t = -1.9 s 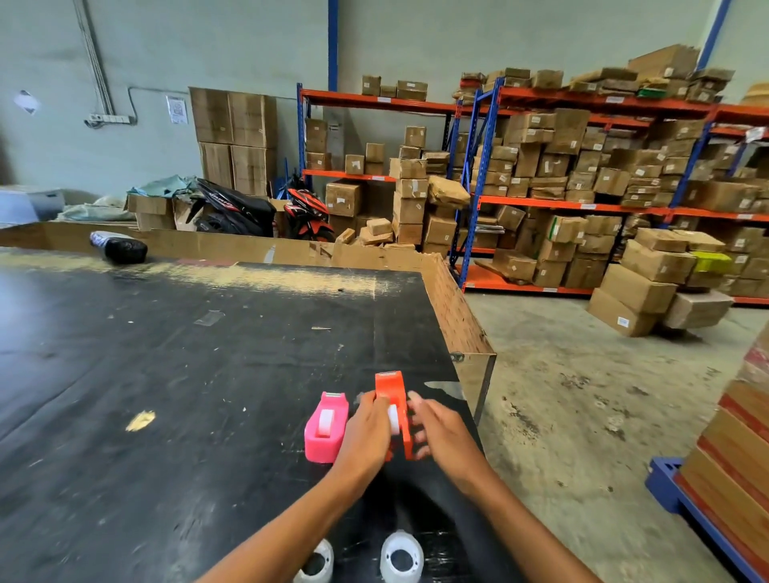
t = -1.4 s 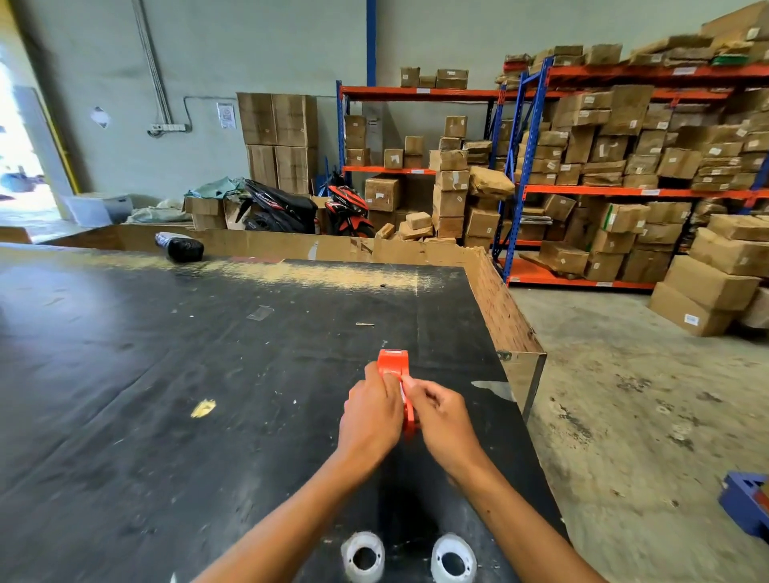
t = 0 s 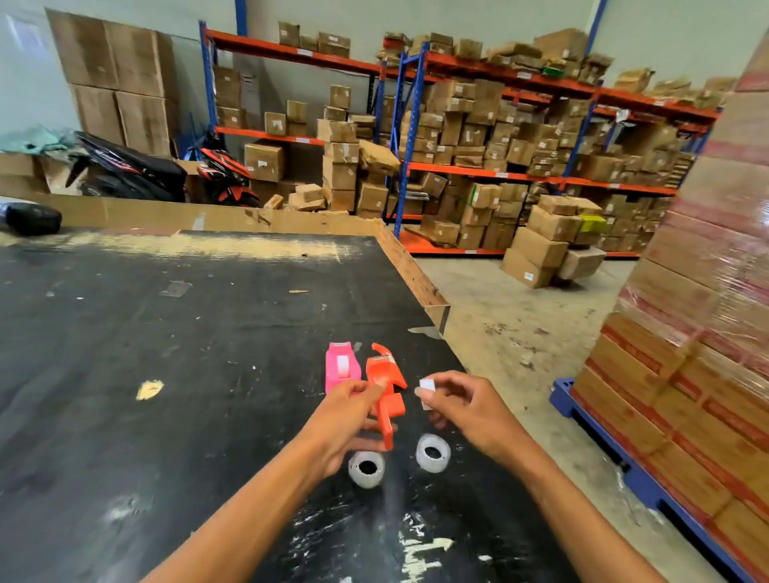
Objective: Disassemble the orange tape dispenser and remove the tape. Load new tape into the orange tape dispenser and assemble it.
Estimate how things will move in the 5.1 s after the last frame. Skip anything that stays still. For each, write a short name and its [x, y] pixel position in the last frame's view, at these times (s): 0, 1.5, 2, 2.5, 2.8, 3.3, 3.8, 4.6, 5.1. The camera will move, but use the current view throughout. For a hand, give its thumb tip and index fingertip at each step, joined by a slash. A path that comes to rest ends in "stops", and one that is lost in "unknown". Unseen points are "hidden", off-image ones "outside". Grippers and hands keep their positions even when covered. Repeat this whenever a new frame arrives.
orange tape dispenser body: [383, 397] [378, 399] [352, 359] [380, 356] [401, 357] [392, 356] [397, 340] [417, 328] [404, 330]
orange dispenser side cover: [389, 363] [389, 363] [390, 358] [398, 354] [418, 361] [419, 357] [419, 342] [424, 336] [412, 338]
thin white tape roll: [427, 392] hidden [493, 465] stops
full clear tape roll: [433, 452] [389, 408] [359, 372] [383, 371] [401, 373] [393, 373] [401, 361] [411, 348] [401, 347]
left hand: [387, 383]/[389, 394] [383, 393]/[388, 400] [355, 352]/[358, 357] [377, 350]/[386, 356] [401, 351]/[397, 355] [389, 356]/[403, 359] [396, 338]/[401, 342] [404, 328]/[414, 325] [392, 330]/[387, 315]
right hand: [418, 401]/[418, 395] [390, 424]/[386, 397] [384, 367]/[381, 362] [405, 361]/[395, 348] [425, 372]/[410, 355] [428, 367]/[406, 347] [424, 361]/[413, 339] [429, 351]/[416, 332] [405, 363]/[396, 317]

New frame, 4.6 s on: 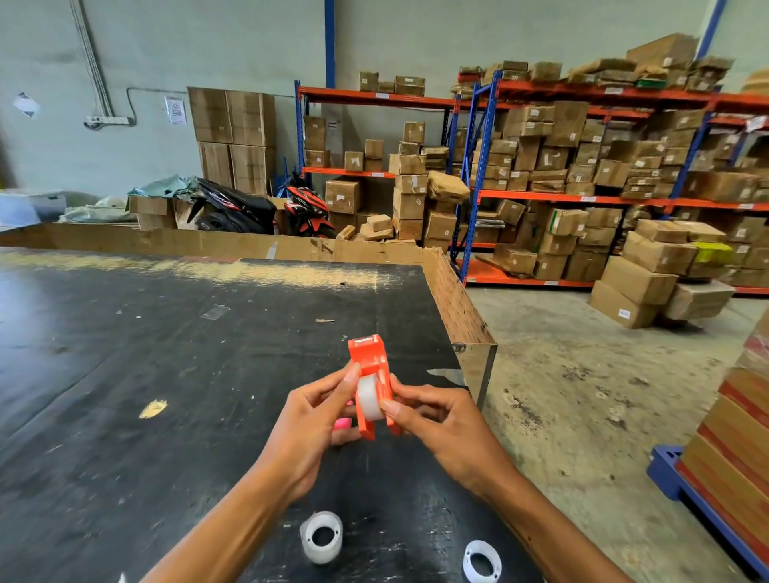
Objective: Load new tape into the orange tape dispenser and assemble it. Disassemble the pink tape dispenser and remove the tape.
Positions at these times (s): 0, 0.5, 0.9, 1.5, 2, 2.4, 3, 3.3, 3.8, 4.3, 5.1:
orange tape dispenser body: [368, 375] [351, 377] [331, 372] [308, 388] [318, 392] [377, 381] [392, 402] [376, 411] stops
orange dispenser side cover: [386, 385] [368, 385] [352, 385] [335, 399] [343, 403] [395, 388] [404, 416] [397, 420] stops
full clear tape roll: [370, 398] [356, 396] [341, 394] [328, 413] [332, 419] [389, 391] [397, 413] stops
pink tape dispenser: [342, 422] [342, 422] [342, 422] [342, 422] [342, 422] [342, 422] [342, 422] [342, 422] [328, 420] [335, 408] [338, 409]
thin white tape roll: [332, 405] [332, 405] [332, 405] [332, 405] [332, 405] [332, 405] [332, 405] [334, 407] [338, 409] [361, 390] [366, 451]
small translucent tape spindle: hidden hidden hidden hidden hidden hidden hidden hidden hidden [353, 388] [341, 449]
left hand: [361, 373]/[382, 370] [345, 374]/[351, 356] [331, 372]/[341, 351] [322, 378]/[345, 354] [334, 382]/[358, 364] [378, 365]/[379, 377] [390, 386]/[396, 410] [377, 387]/[385, 398] [346, 433]/[334, 417] [349, 434]/[337, 387] [344, 449]/[355, 467]
right hand: [383, 404]/[375, 380] [354, 416]/[352, 359] [332, 398]/[334, 376] [346, 338]/[356, 340] [351, 349]/[360, 358] [405, 349]/[398, 373] [400, 393]/[398, 418] [403, 386]/[411, 411] [330, 414]/[330, 418] [346, 399]/[344, 381] [343, 457]/[347, 426]

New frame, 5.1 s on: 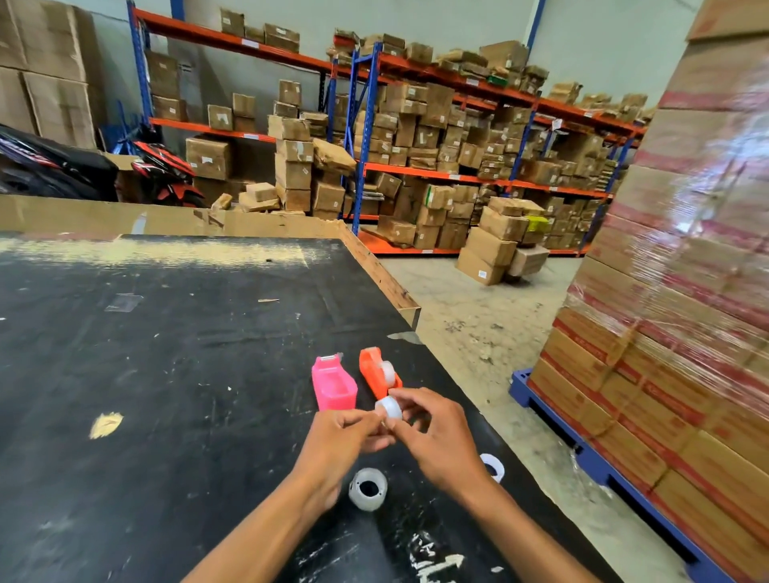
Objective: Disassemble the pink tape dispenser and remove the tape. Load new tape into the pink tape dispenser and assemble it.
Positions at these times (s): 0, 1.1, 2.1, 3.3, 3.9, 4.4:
thin white tape roll: [389, 410] [430, 483] stops
full clear tape roll: [368, 488] [370, 489] [352, 423] [341, 377] stops
small translucent tape spindle: [380, 411] [366, 440] [347, 427] hidden hidden hidden
left hand: [383, 411]/[396, 423] [361, 434]/[368, 428] [348, 425]/[372, 414] [326, 388]/[336, 381] [330, 384]/[330, 369] [332, 387]/[326, 371]
right hand: [386, 417]/[383, 390] [379, 480]/[373, 454] [353, 444]/[346, 402] [340, 386]/[342, 373] [339, 381]/[329, 369] [335, 370]/[339, 365]

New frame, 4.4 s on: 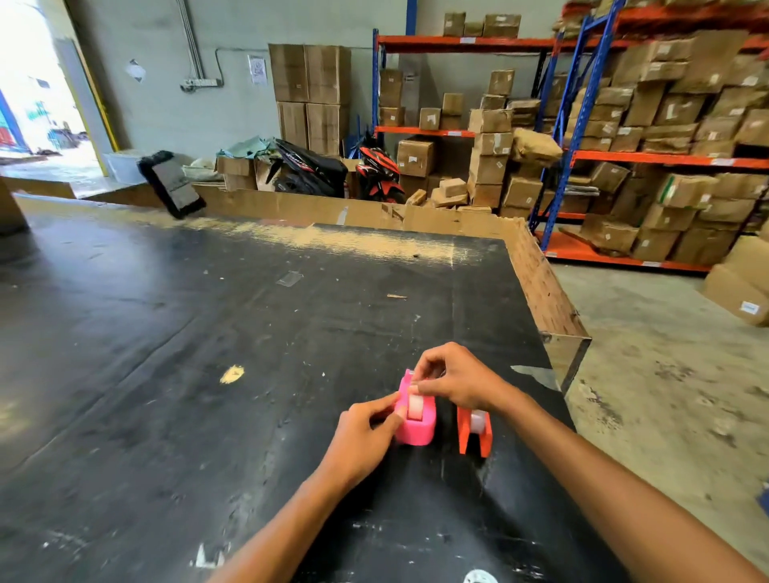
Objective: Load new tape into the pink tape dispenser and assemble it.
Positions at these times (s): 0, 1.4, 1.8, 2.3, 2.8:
thin white tape roll: outside outside outside outside [363, 479]
thin white tape roll: [479, 577] [479, 577] [479, 577] outside [287, 443]
left hand: [401, 408]/[404, 387] [406, 409]/[389, 371] [440, 466]/[439, 437] outside/[495, 575] [283, 461]/[293, 432]
right hand: [411, 390]/[414, 386] [428, 350]/[430, 349] [497, 452]/[495, 446] outside [343, 492]/[368, 498]

